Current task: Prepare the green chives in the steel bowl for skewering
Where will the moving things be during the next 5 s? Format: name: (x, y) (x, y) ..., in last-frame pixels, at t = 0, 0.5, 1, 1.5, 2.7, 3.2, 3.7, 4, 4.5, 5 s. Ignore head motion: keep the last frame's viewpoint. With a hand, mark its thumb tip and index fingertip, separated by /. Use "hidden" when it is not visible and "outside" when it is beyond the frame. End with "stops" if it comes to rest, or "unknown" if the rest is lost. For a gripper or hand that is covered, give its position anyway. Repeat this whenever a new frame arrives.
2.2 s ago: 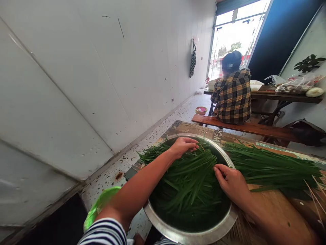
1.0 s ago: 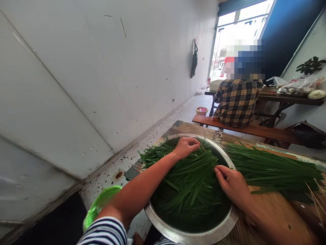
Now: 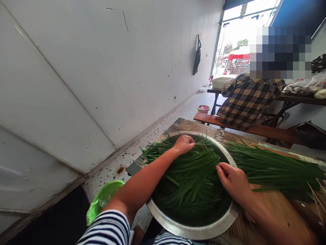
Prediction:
left hand: (194, 144)/(195, 145) (186, 143)/(186, 144) (186, 142)/(188, 142) (186, 146)/(187, 146) (201, 143)/(201, 141) (203, 141)/(200, 142) (204, 142)/(201, 142) (204, 142)/(201, 142) (205, 144)/(202, 143) (196, 145)/(197, 145)

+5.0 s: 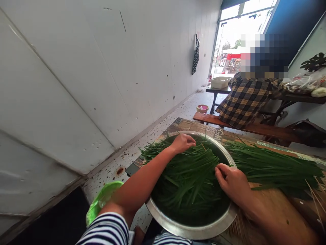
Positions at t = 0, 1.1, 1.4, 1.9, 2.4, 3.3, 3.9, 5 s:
left hand: (195, 145)/(196, 145) (198, 144)/(200, 142) (200, 147)/(201, 143) (201, 144)/(200, 141) (202, 145)/(201, 142) (199, 140)/(197, 142) (203, 148)/(203, 150) (196, 147)/(196, 147)

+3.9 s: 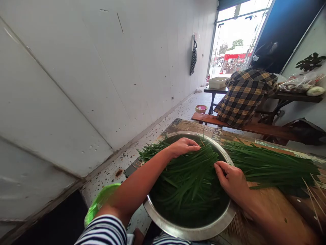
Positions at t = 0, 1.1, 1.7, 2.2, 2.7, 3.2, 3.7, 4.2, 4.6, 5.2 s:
bamboo skewer of green chives: (201, 163) (200, 167) (201, 166) (201, 165) (210, 159) (205, 187) (205, 180) (204, 175) (202, 175) (201, 174)
left hand: (201, 149)/(201, 150) (195, 147)/(194, 147) (193, 139)/(194, 139) (188, 141)/(188, 141) (211, 163)/(210, 166) (168, 187)/(165, 182) (196, 164)/(193, 161) (195, 161)/(194, 161) (196, 150)/(197, 153) (194, 148)/(196, 147)
right hand: (215, 165)/(214, 170) (214, 168)/(220, 178) (214, 167)/(217, 175) (214, 167)/(217, 176) (230, 163)/(227, 161) (228, 191)/(225, 191) (224, 176)/(226, 183) (221, 172)/(229, 181) (218, 173)/(228, 184) (218, 173)/(227, 184)

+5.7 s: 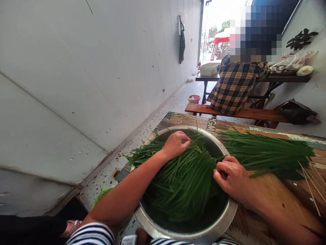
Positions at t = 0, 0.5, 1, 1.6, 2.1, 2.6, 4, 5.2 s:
left hand: (190, 141)/(191, 143) (197, 145)/(196, 147) (196, 146)/(197, 147) (196, 146)/(197, 147) (197, 148)/(198, 148) (189, 141)/(189, 141) (196, 147)/(196, 145) (191, 148)/(190, 147)

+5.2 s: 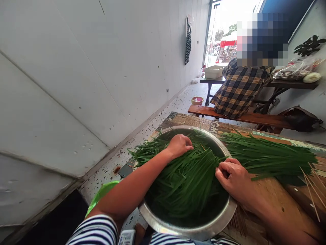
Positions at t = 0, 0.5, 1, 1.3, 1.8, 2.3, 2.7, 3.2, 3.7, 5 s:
left hand: (193, 148)/(192, 147) (198, 145)/(198, 145) (198, 146)/(199, 145) (199, 149)/(202, 149) (189, 147)/(192, 146) (179, 149)/(177, 148) (193, 146)/(191, 146) (194, 144)/(194, 146) (198, 145)/(199, 146) (194, 153)/(191, 152)

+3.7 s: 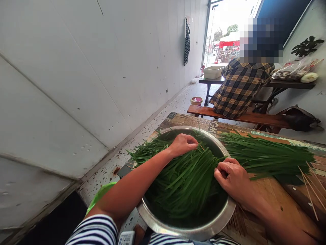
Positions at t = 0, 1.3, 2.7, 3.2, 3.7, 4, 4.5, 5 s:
left hand: (197, 145)/(198, 146) (193, 154)/(190, 152) (197, 146)/(199, 146) (194, 146)/(194, 146) (194, 148)/(193, 147) (192, 143)/(193, 145) stops

